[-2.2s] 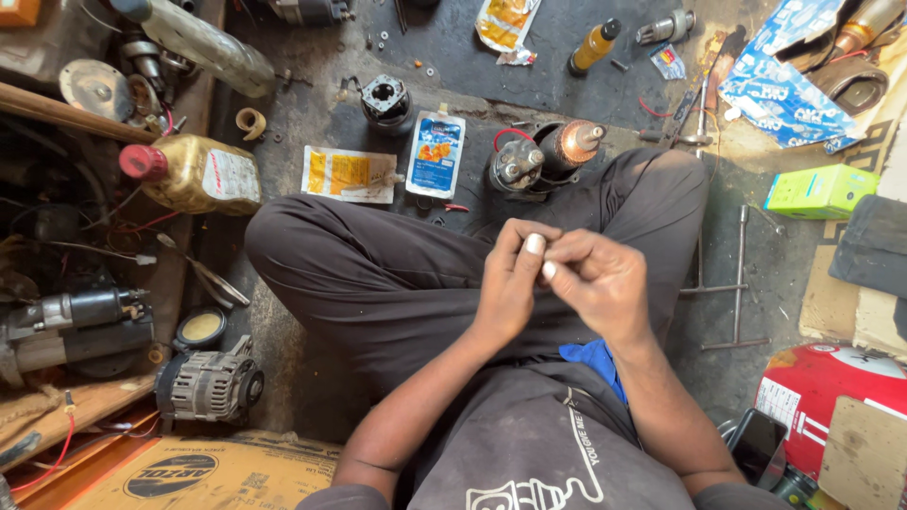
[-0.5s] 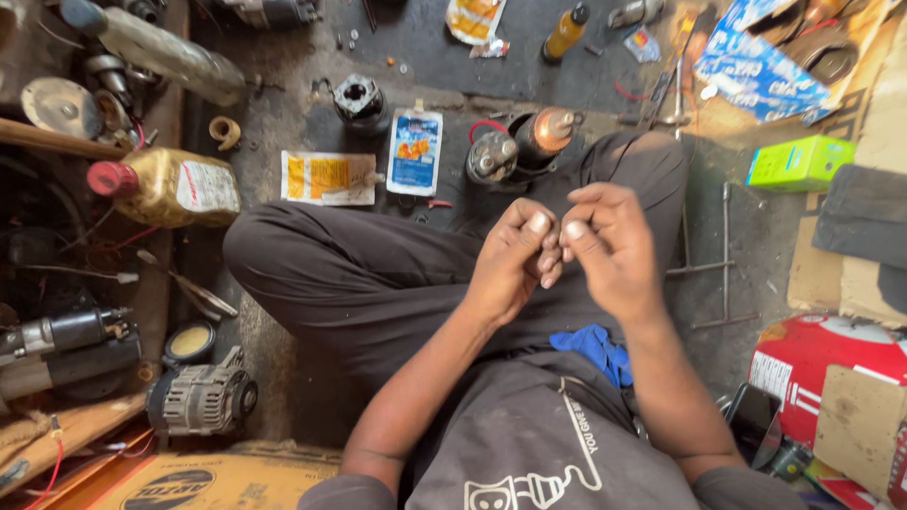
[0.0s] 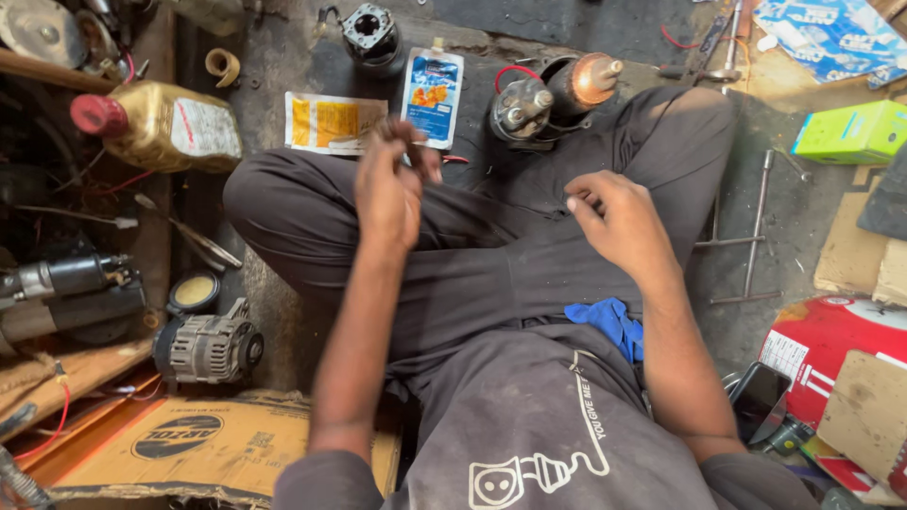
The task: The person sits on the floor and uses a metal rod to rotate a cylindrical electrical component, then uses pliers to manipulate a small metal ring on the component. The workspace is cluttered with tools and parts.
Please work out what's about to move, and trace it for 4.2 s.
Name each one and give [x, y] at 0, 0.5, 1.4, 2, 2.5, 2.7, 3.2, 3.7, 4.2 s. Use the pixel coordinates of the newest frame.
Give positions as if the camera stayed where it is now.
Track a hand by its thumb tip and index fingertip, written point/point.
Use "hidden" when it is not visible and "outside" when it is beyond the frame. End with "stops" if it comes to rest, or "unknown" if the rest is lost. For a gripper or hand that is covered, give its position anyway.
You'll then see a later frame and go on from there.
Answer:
red-handled needle-nose pliers: hidden hidden hidden hidden hidden [605, 243] [589, 301] stops
small thin metal rod: [411, 143] [431, 80] outside outside outside outside [702, 108] [683, 120] [676, 114]
left hand: [402, 137]/[411, 126] [468, 2]/outside outside outside outside outside [679, 107]/[699, 85] [681, 120]/[662, 138] [674, 110]/[659, 136]
right hand: [573, 201]/[572, 188] [484, 157]/[479, 158] [552, 206]/[536, 197] outside unknown

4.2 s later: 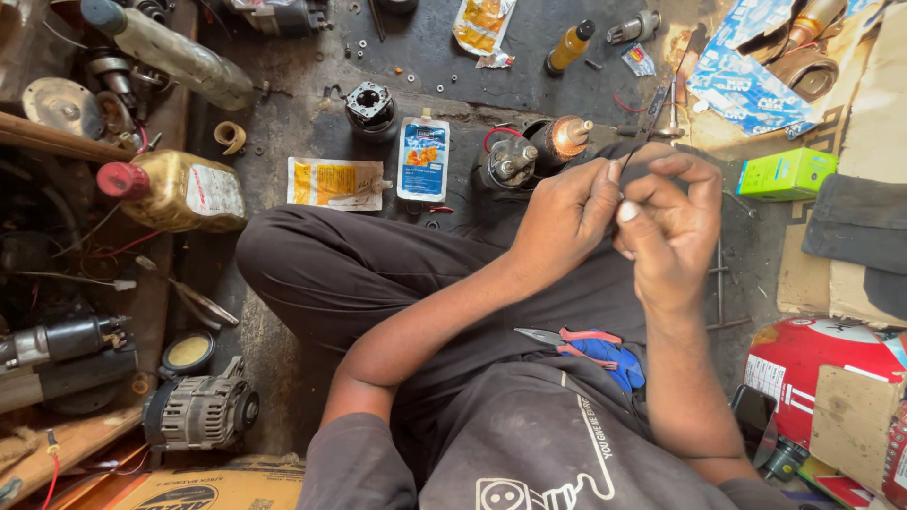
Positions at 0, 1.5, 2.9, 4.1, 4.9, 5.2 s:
small thin metal rod: [624, 173] [621, 186] [632, 183] [594, 168] [583, 139] [532, 80]
left hand: [620, 170]/[613, 191] [620, 170]/[605, 196] [636, 183]/[609, 194] [591, 153]/[593, 187] [580, 149]/[571, 155] [526, 89]/[523, 72]
right hand: [630, 204]/[662, 169] [627, 207]/[652, 170] [633, 200]/[626, 189] [607, 192]/[609, 181] [595, 141]/[590, 142] [532, 70]/[529, 78]

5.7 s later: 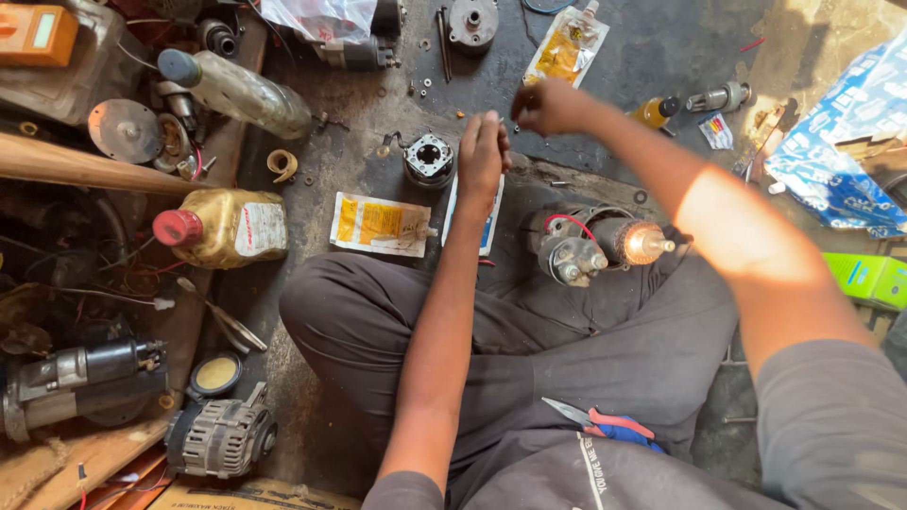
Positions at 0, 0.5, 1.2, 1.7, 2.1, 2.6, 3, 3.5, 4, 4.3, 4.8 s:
black cylindrical motor housing with metal brush plate: [428, 162] [428, 162] [428, 162] [427, 165] [421, 169] [546, 401] [548, 388] [552, 385] stops
red-handled needle-nose pliers: [597, 424] [597, 424] [597, 424] [597, 424] [580, 424] [610, 432] [591, 415] [575, 399] stops
left hand: [497, 110]/[505, 130] [506, 126]/[506, 127] [609, 346]/[600, 337] [447, 198]/[420, 136] [445, 188]/[426, 146] [552, 410]/[547, 360] [559, 382]/[559, 354] [556, 369]/[562, 348] stops
right hand: [523, 120]/[520, 117] [533, 119]/[520, 111] [621, 336]/[615, 322] [502, 281]/[496, 274] [591, 432]/[592, 412] [627, 456]/[632, 450] [620, 481]/[596, 444] [600, 455]/[575, 413] [596, 456]/[574, 414] [599, 457]/[576, 417] [594, 452]/[582, 426]

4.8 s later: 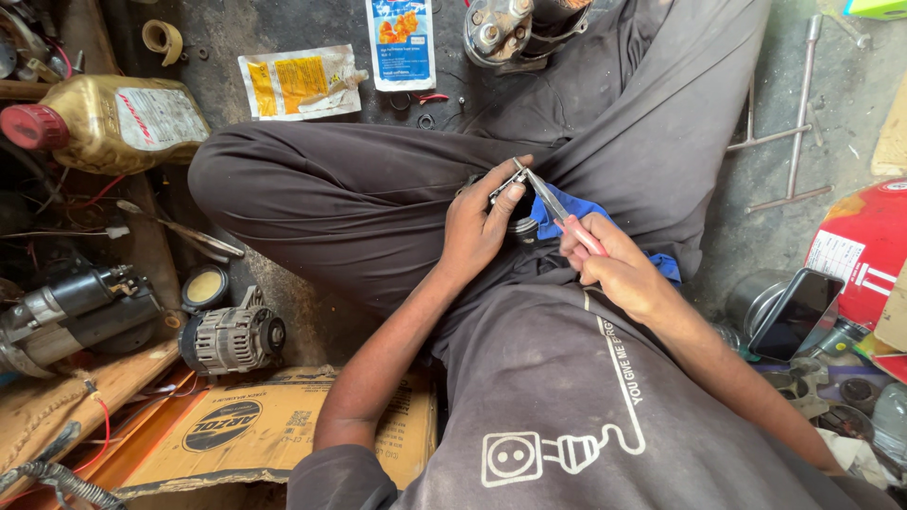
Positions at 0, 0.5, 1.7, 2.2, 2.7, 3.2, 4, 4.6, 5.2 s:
red-handled needle-nose pliers: [570, 224] [573, 200] [565, 219] stops
left hand: [521, 185]/[523, 158] [520, 182]/[513, 141] stops
right hand: [584, 274]/[568, 251] [579, 225]/[586, 217] [574, 270]/[571, 248] [582, 257]/[561, 242] [583, 260]/[574, 250] [579, 263]/[557, 242] [584, 256]/[568, 238] [583, 262]/[566, 242] [581, 248]/[562, 246]

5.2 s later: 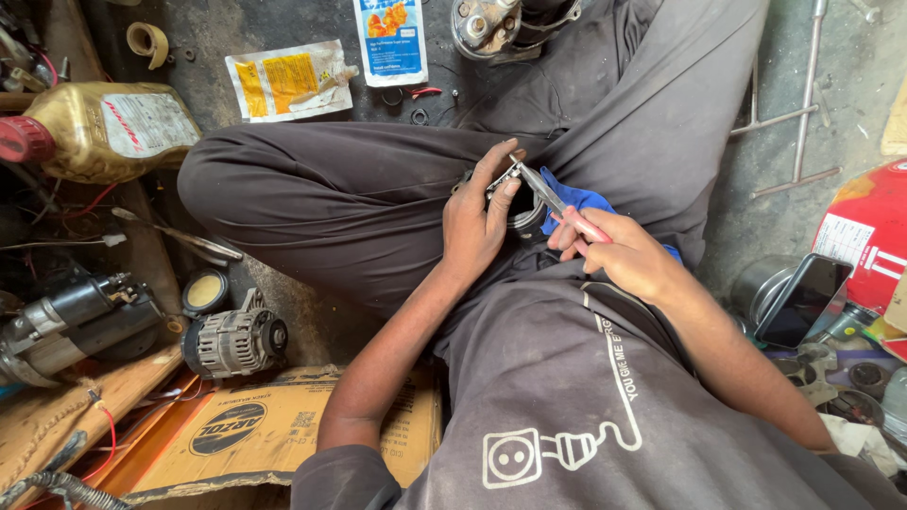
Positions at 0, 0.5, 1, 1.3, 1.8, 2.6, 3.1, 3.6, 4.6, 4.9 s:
right hand: [581, 244]/[562, 242] [580, 247]/[580, 251] [581, 235]/[578, 255] [579, 226]/[574, 256] [585, 255]/[586, 248] [582, 219]/[577, 257] [576, 244]/[585, 256] [581, 244]/[588, 246] [568, 218]/[576, 259] [568, 220]/[579, 256]

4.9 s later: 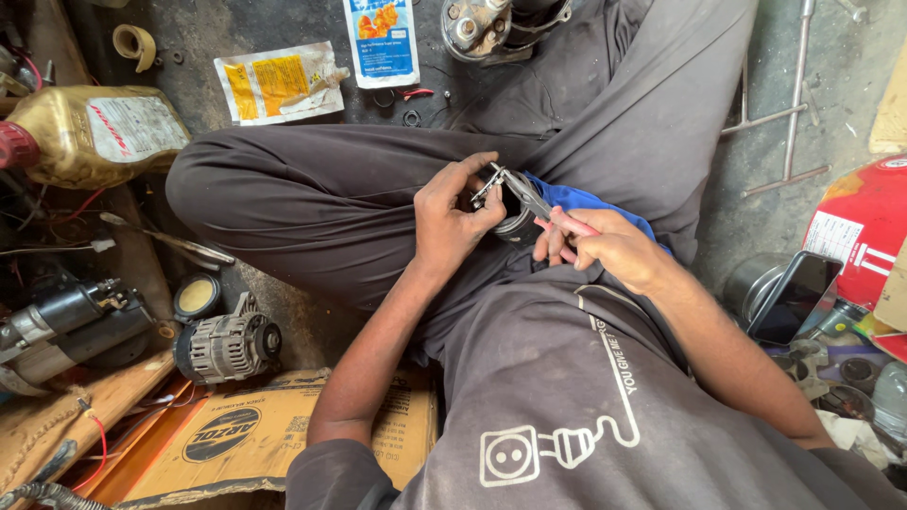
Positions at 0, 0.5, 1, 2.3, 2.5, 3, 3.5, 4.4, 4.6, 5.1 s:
right hand: [561, 219]/[571, 256] [576, 239]/[579, 241] [561, 234]/[565, 252] [561, 207]/[571, 249] [565, 222]/[569, 252] [564, 233]/[580, 240] [554, 223]/[572, 238] [562, 217]/[553, 249] [567, 223]/[558, 249] [562, 214]/[556, 253]

